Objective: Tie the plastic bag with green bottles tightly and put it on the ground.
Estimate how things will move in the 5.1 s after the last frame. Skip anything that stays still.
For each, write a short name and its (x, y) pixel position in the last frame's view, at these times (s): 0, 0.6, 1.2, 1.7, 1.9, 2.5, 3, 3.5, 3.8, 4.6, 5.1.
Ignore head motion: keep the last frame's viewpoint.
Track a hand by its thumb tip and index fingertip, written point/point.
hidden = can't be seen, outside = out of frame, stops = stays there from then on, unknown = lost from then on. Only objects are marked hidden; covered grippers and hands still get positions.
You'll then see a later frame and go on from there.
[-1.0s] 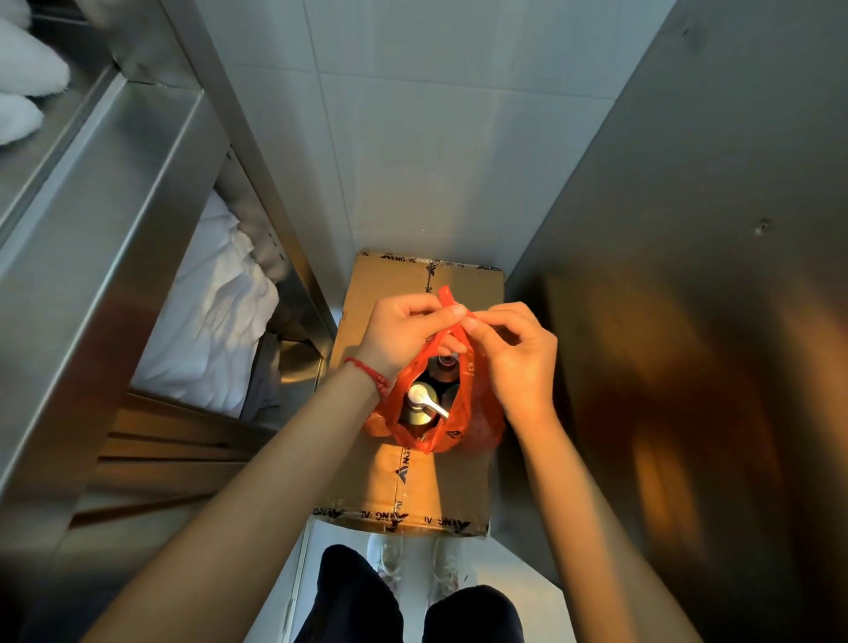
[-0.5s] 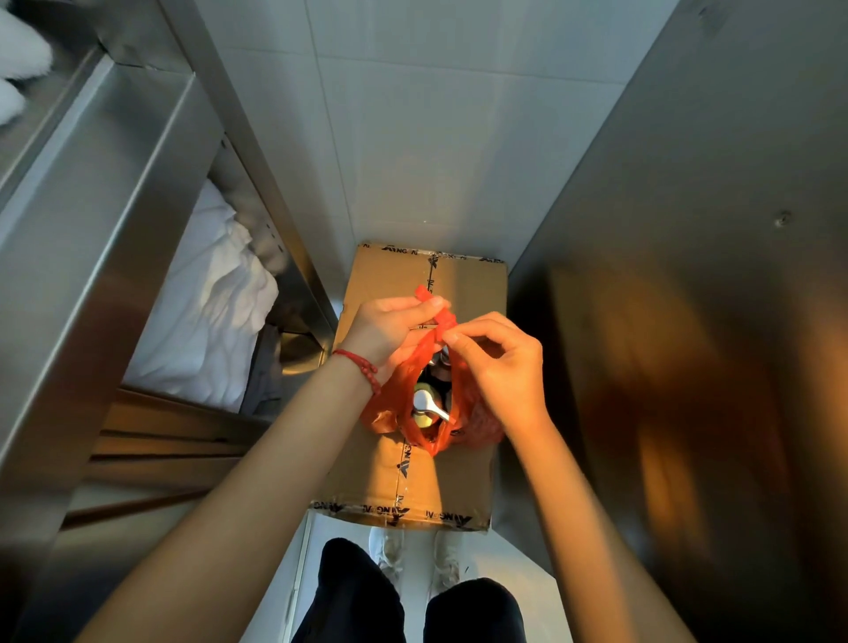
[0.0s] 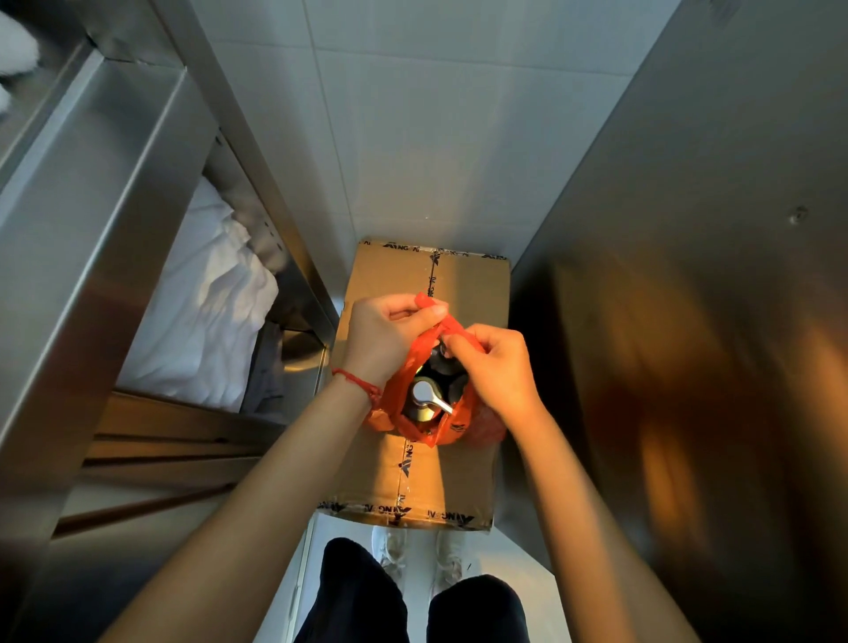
red plastic bag with pump bottles: (433, 390) (440, 389) (432, 385) (448, 393) (447, 398) (465, 443) (485, 599) outside outside outside hidden
left hand: (443, 309)/(446, 299) (429, 317)/(433, 323) (360, 337)/(359, 332) (462, 314)/(467, 299) (465, 319)/(471, 306) (488, 328)/(505, 335) (412, 480)/(405, 444) outside outside outside unknown
right hand: (443, 335)/(449, 359) (472, 319)/(464, 322) (532, 328)/(526, 328) (467, 311)/(465, 302) (465, 315)/(464, 300) (458, 377)/(453, 377) (457, 492)/(455, 520) outside outside unknown

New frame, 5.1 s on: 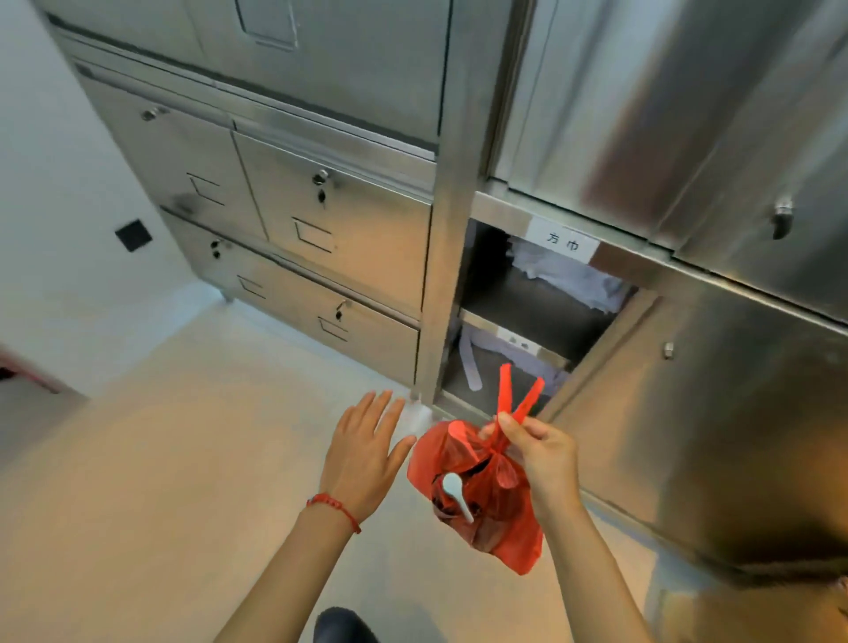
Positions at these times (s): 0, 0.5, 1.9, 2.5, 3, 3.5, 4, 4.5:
red plastic bag with pump bottles: (477, 488) (270, 378) (82, 209) (106, 240) (149, 288) (161, 302) stops
left hand: (416, 432)/(400, 392) (206, 352)/(206, 358) (25, 203)/(27, 225) (55, 235)/(55, 252) (113, 293)/(107, 294) (129, 309)/(121, 309) (133, 313)/(125, 312) (133, 304)/(125, 303)
right hand: (495, 414)/(485, 425) (284, 318)/(271, 327) (89, 192)/(80, 192) (116, 230)/(111, 232) (154, 276)/(153, 279) (167, 293)/(165, 293) (176, 290)/(178, 290) (178, 291)/(180, 291)

